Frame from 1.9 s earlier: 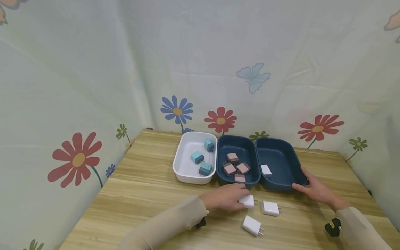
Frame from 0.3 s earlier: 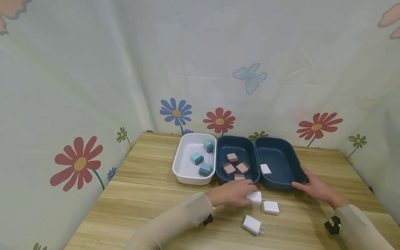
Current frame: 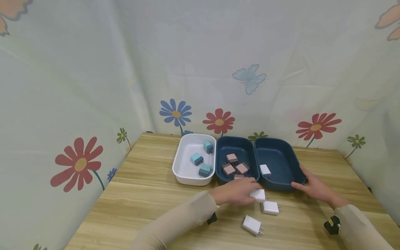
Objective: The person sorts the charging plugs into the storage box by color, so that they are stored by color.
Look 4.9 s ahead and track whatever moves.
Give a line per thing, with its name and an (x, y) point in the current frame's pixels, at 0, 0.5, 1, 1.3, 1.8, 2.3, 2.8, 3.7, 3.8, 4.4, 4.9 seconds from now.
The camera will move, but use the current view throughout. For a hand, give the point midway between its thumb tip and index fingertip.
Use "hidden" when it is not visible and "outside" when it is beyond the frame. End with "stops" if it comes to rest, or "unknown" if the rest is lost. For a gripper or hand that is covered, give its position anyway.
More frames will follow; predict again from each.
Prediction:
white charging plug: (258, 195) (262, 188) (266, 178) (270, 173) (274, 172) (271, 178) stops
white charging plug: (252, 224) (252, 224) (252, 224) (252, 224) (252, 224) (252, 224) (252, 224) (253, 224) (254, 225) (252, 219) (255, 205)
left hand: (254, 193) (258, 186) (261, 176) (265, 172) (268, 171) (263, 173) (251, 204) (248, 222) (249, 224) (249, 218) (253, 204)

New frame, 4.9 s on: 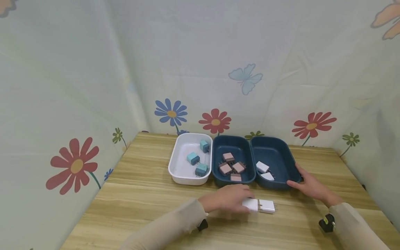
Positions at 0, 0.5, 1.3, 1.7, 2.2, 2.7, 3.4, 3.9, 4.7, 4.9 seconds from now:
white charging plug: (251, 204) (252, 190) (262, 173) (267, 171) (269, 171) (272, 173) (276, 178) (280, 179) stops
left hand: (248, 204) (250, 190) (260, 173) (264, 170) (265, 170) (268, 172) (271, 172) (259, 178) (260, 202) (261, 203)

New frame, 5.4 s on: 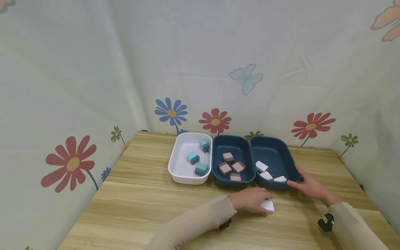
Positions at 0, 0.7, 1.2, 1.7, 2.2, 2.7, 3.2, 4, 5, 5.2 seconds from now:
white charging plug: (267, 206) (261, 206) (259, 203) (264, 198) (267, 190) (269, 181) (270, 175) (273, 173) stops
left hand: (264, 205) (258, 207) (256, 201) (262, 198) (264, 190) (266, 180) (268, 175) (269, 172) (270, 170) (270, 169)

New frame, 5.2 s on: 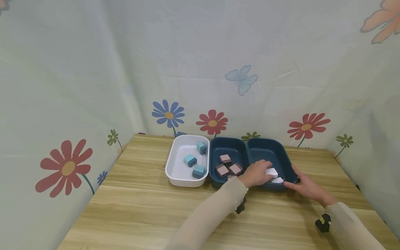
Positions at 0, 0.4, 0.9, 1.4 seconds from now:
left hand: (268, 169) (261, 166) (250, 172) (236, 175)

